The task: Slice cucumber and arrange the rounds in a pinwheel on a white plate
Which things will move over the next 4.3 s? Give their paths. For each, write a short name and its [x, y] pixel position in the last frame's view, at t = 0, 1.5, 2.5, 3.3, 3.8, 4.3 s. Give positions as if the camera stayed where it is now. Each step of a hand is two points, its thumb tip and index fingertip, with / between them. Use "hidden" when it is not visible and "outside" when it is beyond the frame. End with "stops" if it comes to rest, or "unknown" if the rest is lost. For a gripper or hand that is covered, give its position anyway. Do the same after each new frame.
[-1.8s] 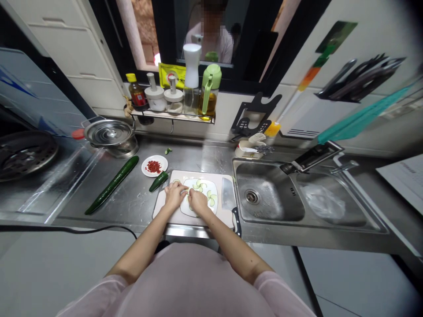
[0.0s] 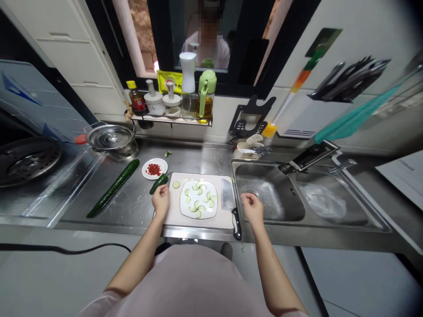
thin cucumber slice: [176, 184] [196, 178] [203, 180] [197, 178] [189, 184] [186, 193]
left hand: [166, 188]/[166, 185] [194, 177]/[192, 174] [202, 181]/[202, 177] [199, 182]/[196, 171] [192, 187]/[186, 179] [185, 195]/[181, 191]
right hand: [243, 195]/[241, 196] [215, 184]/[213, 182] [207, 182]/[205, 183] [204, 183]/[204, 187] [195, 185]/[198, 188] [191, 193]/[192, 193]

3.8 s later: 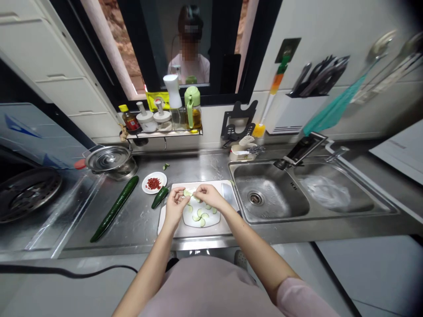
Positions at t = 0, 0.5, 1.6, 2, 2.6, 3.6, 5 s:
thin cucumber slice: [188, 193] [187, 203] [186, 205] stops
left hand: [190, 196]/[184, 189] [186, 205]/[182, 202] [183, 207]/[182, 204] [184, 205]/[184, 202] [188, 202]/[187, 203] [189, 203]/[188, 203] [157, 182]/[158, 181]
right hand: [194, 193]/[196, 195] [192, 202]/[193, 202] [193, 201]/[191, 201] [193, 202]/[192, 200] [205, 196]/[204, 197] [197, 204]/[199, 203] [222, 196]/[224, 201]

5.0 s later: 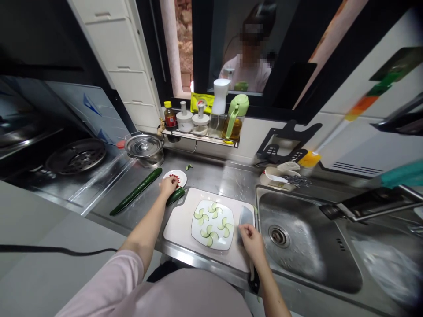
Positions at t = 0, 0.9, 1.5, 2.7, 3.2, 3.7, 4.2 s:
small red chili piece: hidden [188, 182] [215, 208] stops
left hand: [176, 181]/[177, 181] [190, 181]/[191, 182] [214, 207]/[216, 208] stops
right hand: [240, 224]/[239, 229] [235, 220]/[234, 225] [220, 210]/[218, 210] [217, 211]/[216, 211] [217, 210]/[216, 211] [217, 209]/[217, 209] [219, 208]/[218, 208]

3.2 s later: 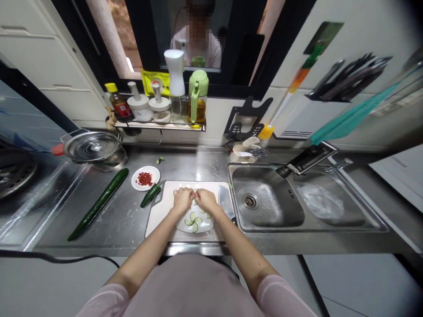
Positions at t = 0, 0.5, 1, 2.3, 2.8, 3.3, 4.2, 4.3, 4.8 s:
small red chili piece: hidden hidden hidden hidden hidden [147, 168] [198, 191] [198, 194] [203, 200]
left hand: [193, 194]/[194, 196] [194, 194]/[194, 195] [194, 194]/[194, 196] [144, 174]/[145, 173] [150, 173]/[151, 174] [151, 167]/[152, 168] [196, 192]/[197, 187] [199, 195]/[200, 189] [204, 202]/[206, 195]
right hand: [197, 195]/[196, 197] [197, 195]/[197, 194] [199, 193]/[198, 193] [216, 206]/[215, 207] [220, 208]/[220, 208] [218, 207]/[219, 207] [202, 195]/[200, 193] [202, 198]/[199, 196] [207, 204]/[205, 206]

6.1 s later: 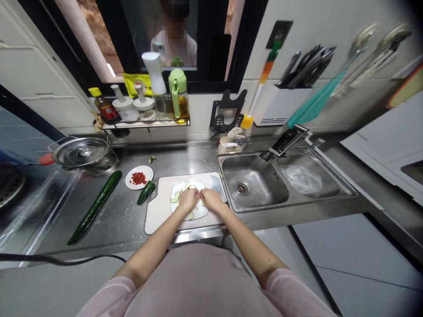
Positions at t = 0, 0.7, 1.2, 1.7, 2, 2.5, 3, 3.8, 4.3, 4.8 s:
left hand: [198, 194]/[198, 195] [198, 196]/[198, 197] [197, 196]/[198, 198] [199, 196]/[198, 198] [198, 196]/[198, 197] [187, 187]/[187, 187] [173, 184]/[175, 183] [138, 175]/[139, 173] [146, 179]/[147, 179] [144, 176]/[145, 177]
right hand: [201, 195]/[201, 195] [204, 196]/[204, 197] [204, 198]/[203, 198] [203, 196]/[203, 196] [205, 196]/[205, 196] [210, 195]/[209, 196] [209, 194]/[207, 197] [203, 195]/[204, 198] stops

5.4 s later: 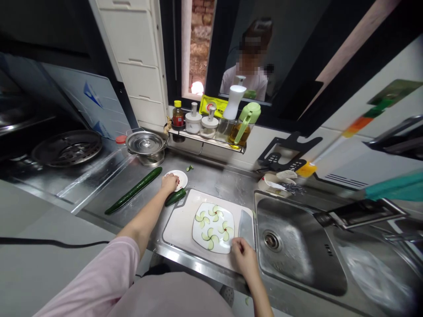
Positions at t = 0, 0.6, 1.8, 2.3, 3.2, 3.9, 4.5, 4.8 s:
small red chili piece: hidden hidden hidden hidden [164, 185] [208, 204] [215, 219] [210, 223]
left hand: [178, 181]/[178, 183] [174, 181]/[174, 182] [171, 180]/[172, 178] [173, 181]/[173, 178] [169, 185]/[168, 184] [210, 202]/[211, 196] [215, 218]/[218, 212] [208, 226]/[210, 221]
right hand: [234, 240]/[232, 245] [233, 242]/[231, 245] [232, 243]/[230, 246] [231, 245]/[229, 247] [230, 243]/[227, 245] [220, 212]/[217, 210] [217, 220]/[214, 222] [216, 232]/[215, 235]

